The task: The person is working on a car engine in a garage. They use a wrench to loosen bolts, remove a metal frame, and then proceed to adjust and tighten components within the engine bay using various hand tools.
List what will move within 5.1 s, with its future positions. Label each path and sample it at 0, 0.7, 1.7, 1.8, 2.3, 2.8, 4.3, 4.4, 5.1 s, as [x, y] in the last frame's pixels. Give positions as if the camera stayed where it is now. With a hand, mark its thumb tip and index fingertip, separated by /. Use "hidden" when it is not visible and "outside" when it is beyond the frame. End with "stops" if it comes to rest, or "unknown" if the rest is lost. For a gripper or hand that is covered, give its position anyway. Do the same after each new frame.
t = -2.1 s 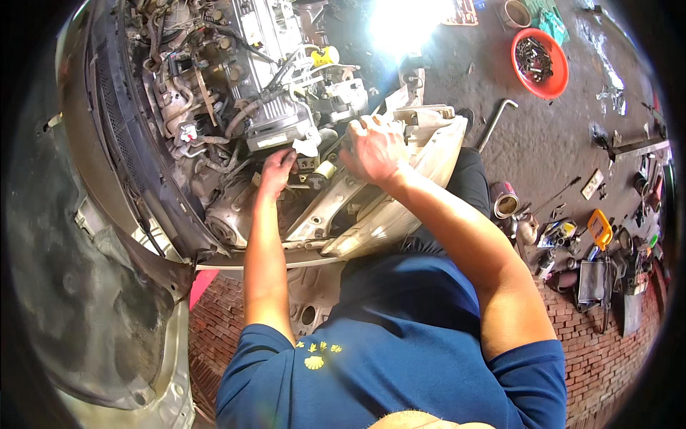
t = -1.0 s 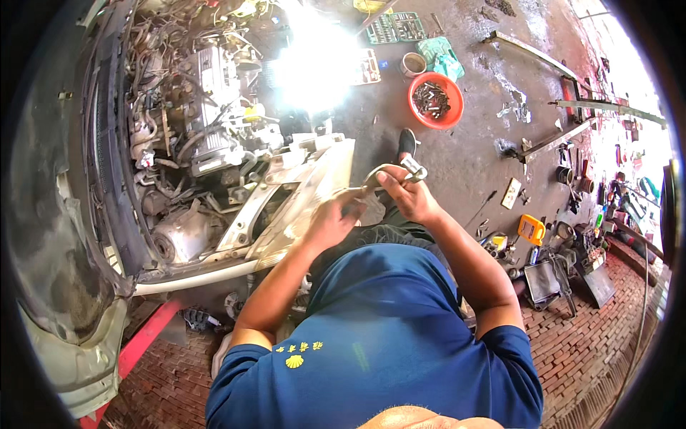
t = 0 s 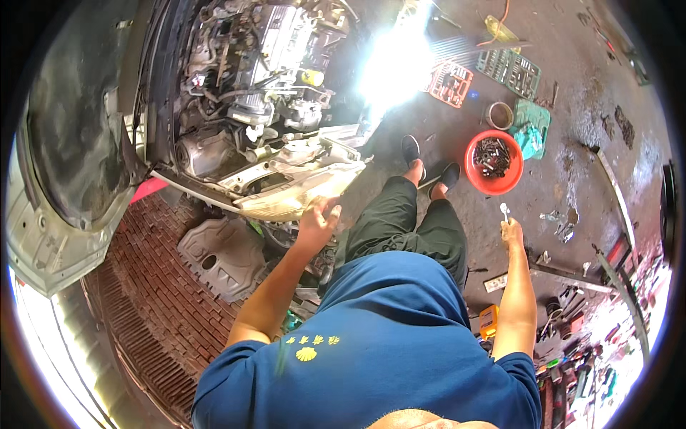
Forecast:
metal ratchet wrench: [505, 212] [501, 193] [469, 125] [475, 124] hidden hidden hidden hidden hidden
left hand: [342, 207]/[339, 196] [317, 178]/[316, 174] [302, 149]/[300, 146] [305, 143]/[303, 140] [295, 140]/[294, 144] [294, 139]/[292, 150] [304, 137]/[301, 135] stops
right hand: [505, 223]/[505, 228] [501, 199]/[507, 204] [473, 130]/[472, 134] [480, 126]/[481, 129] [491, 113]/[495, 118] [494, 113]/[498, 116] [320, 105]/[315, 100] [319, 110]/[314, 101] [315, 116]/[319, 109]

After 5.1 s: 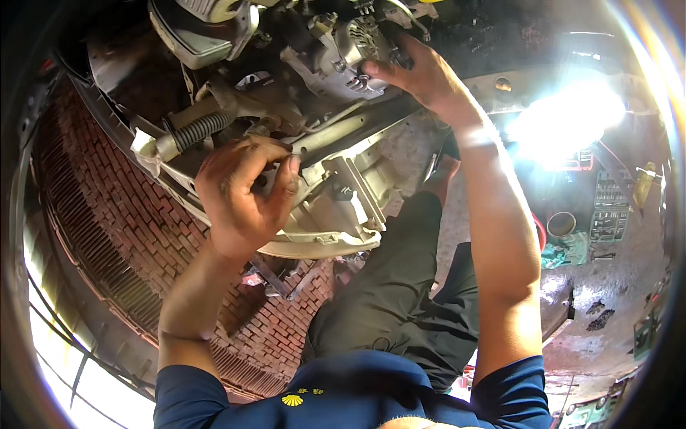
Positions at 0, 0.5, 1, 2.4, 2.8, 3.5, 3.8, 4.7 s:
LED work light on a long bar: [568, 120] [568, 120] [568, 120] [568, 120] [568, 120] [568, 120] [563, 132] [594, 47]
left hand: [294, 159]/[283, 160] [256, 156]/[260, 148] [216, 168]/[222, 155] [453, 198]/[456, 188] [440, 121]/[418, 98] [462, 138]/[457, 120] [466, 124]/[463, 108] [462, 126]/[461, 104]
right hand: [364, 72]/[386, 36] [389, 62]/[371, 38] [414, 53]/[407, 37] [381, 47]/[372, 33] [398, 62]/[382, 36] [391, 66]/[387, 51] [460, 60]/[463, 30] [616, 159]/[629, 153]

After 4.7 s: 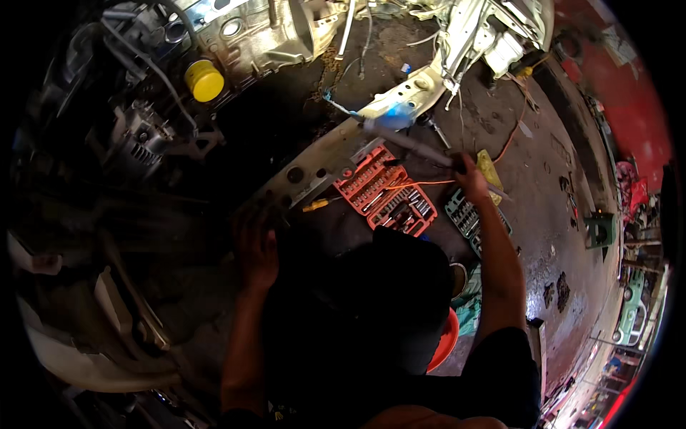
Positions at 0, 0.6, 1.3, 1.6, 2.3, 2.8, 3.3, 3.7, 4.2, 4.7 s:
LED work light on a long bar: [388, 116] [449, 37] [422, 46] [427, 37] [391, 53] [414, 63] stops
left hand: [275, 231]/[267, 211] [275, 258]/[270, 238] [295, 245]/[289, 227] [301, 243]/[294, 226] [298, 275]/[292, 257] [290, 273]/[285, 253] [293, 257]/[282, 232] [286, 244]/[273, 219] [297, 256]/[291, 231] [280, 212]/[267, 188]
right hand: [453, 173]/[459, 156] [497, 123]/[486, 130] [473, 157]/[461, 140] [460, 125]/[463, 121] [451, 154]/[461, 137] [340, 150]/[336, 130] [323, 133]/[323, 128] [336, 118]/[341, 117] stops

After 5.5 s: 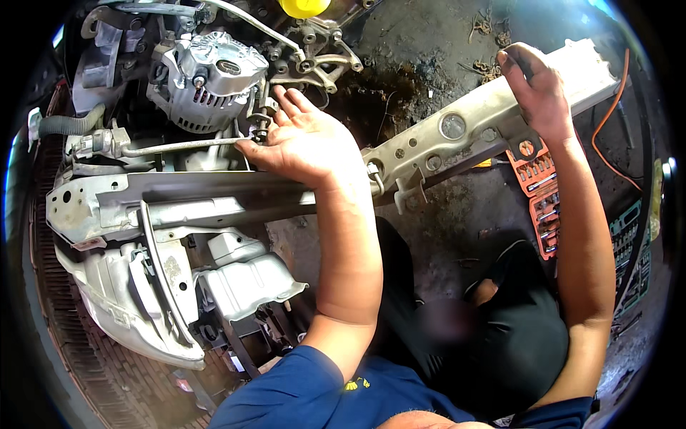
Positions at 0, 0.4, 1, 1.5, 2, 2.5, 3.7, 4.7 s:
left hand: [232, 146]/[263, 105] [243, 141]/[287, 110] [248, 128]/[276, 90] [242, 129]/[268, 109] [247, 131]/[275, 95] [413, 147]/[402, 119] [398, 144]/[397, 139] [401, 128]/[398, 127]
right hand: [501, 56]/[505, 57] [504, 56]/[508, 57] [504, 57]/[509, 56] [503, 55]/[507, 54] [501, 61]/[506, 60] [506, 73]/[508, 68] [508, 107]/[508, 92] [513, 69]/[516, 71]

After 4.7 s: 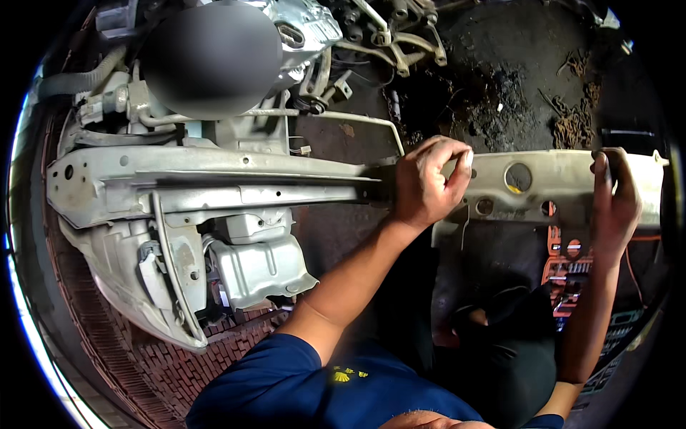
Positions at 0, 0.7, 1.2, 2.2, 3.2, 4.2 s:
left hand: [466, 153]/[464, 151] [473, 150]/[468, 147] [454, 141]/[455, 136] [435, 108]/[439, 105] [474, 144]/[474, 126] [373, 310]/[380, 306]
right hand: [600, 155]/[600, 155] [601, 138]/[600, 141] [591, 308]/[590, 295] [487, 388]/[494, 386] [458, 368]/[470, 368] [582, 344]/[602, 312]

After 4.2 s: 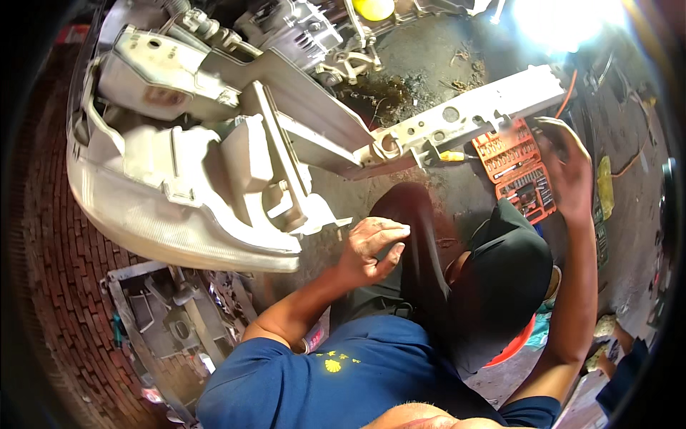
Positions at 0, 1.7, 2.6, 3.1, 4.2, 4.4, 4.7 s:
left hand: [400, 245]/[407, 233] [319, 349]/[313, 350] outside outside outside outside outside
right hand: [546, 144]/[542, 127] [493, 91]/[496, 85] [580, 327]/[579, 321] [456, 249]/[457, 246] [136, 338]/[137, 320] [118, 312]/[117, 305] [134, 287]/[137, 286]

